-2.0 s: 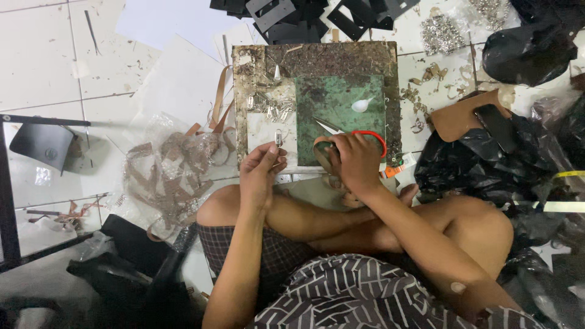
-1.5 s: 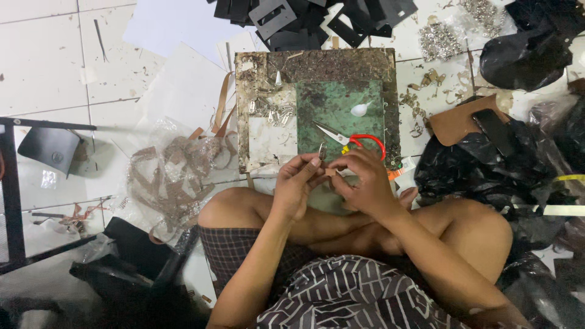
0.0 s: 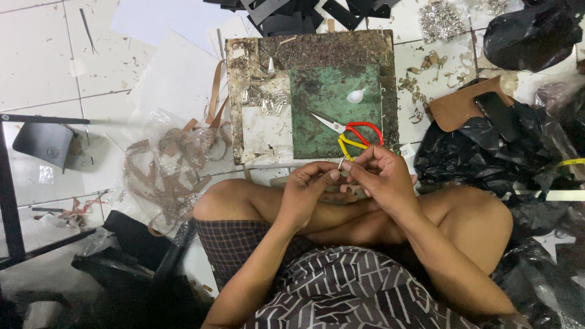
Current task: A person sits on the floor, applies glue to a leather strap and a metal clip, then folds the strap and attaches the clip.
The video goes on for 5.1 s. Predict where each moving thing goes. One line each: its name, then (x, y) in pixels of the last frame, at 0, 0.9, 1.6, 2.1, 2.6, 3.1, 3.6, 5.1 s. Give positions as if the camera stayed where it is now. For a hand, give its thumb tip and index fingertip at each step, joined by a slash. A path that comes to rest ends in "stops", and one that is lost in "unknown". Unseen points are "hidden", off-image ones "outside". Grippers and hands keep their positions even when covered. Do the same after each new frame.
small metal clip: (341, 164) (340, 164) (338, 165) (339, 163) (339, 158) (346, 161) (353, 162) (358, 186)
tan leather strap: (347, 186) (348, 188) (347, 189) (348, 185) (350, 186) (355, 186) (359, 182) (385, 186)
left hand: (342, 173)/(343, 168) (341, 171)/(341, 168) (337, 170)/(337, 166) (338, 168)/(341, 167) (337, 165)/(335, 161) (345, 169)/(346, 165) (351, 179)/(350, 171) (357, 190)/(354, 184)
right hand: (345, 164)/(353, 165) (343, 168)/(350, 166) (341, 165)/(349, 167) (342, 161)/(350, 163) (344, 162)/(345, 154) (348, 164)/(349, 160) (349, 168)/(351, 168) (367, 191)/(368, 171)

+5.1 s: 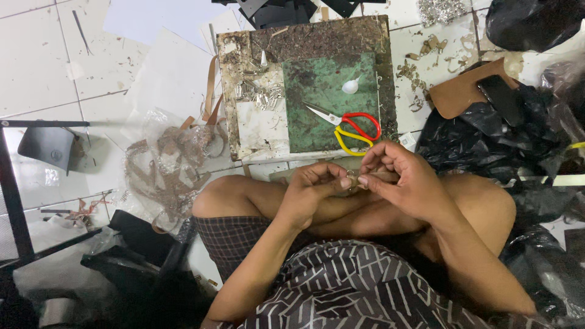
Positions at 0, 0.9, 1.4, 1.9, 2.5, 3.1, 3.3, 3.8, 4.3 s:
small metal clip: (352, 178) (352, 178) (352, 177) (351, 186) (348, 180) (343, 179) (343, 175) (329, 156) (306, 155)
tan leather strap: (379, 177) (375, 176) (377, 174) (373, 182) (369, 177) (368, 175) (368, 174) (310, 172) (285, 180)
left hand: (351, 182)/(348, 176) (353, 180)/(350, 171) (351, 174)/(347, 166) (348, 182)/(346, 173) (347, 178)/(346, 169) (344, 178)/(342, 167) (344, 177)/(343, 160) (324, 155)/(330, 146) (295, 163)/(293, 174)
right hand: (361, 183)/(362, 162) (357, 179)/(362, 164) (359, 175)/(362, 160) (358, 181)/(363, 171) (351, 175)/(361, 163) (352, 177)/(358, 158) (349, 178)/(354, 159) (340, 179)/(342, 172) (354, 132)/(357, 131)

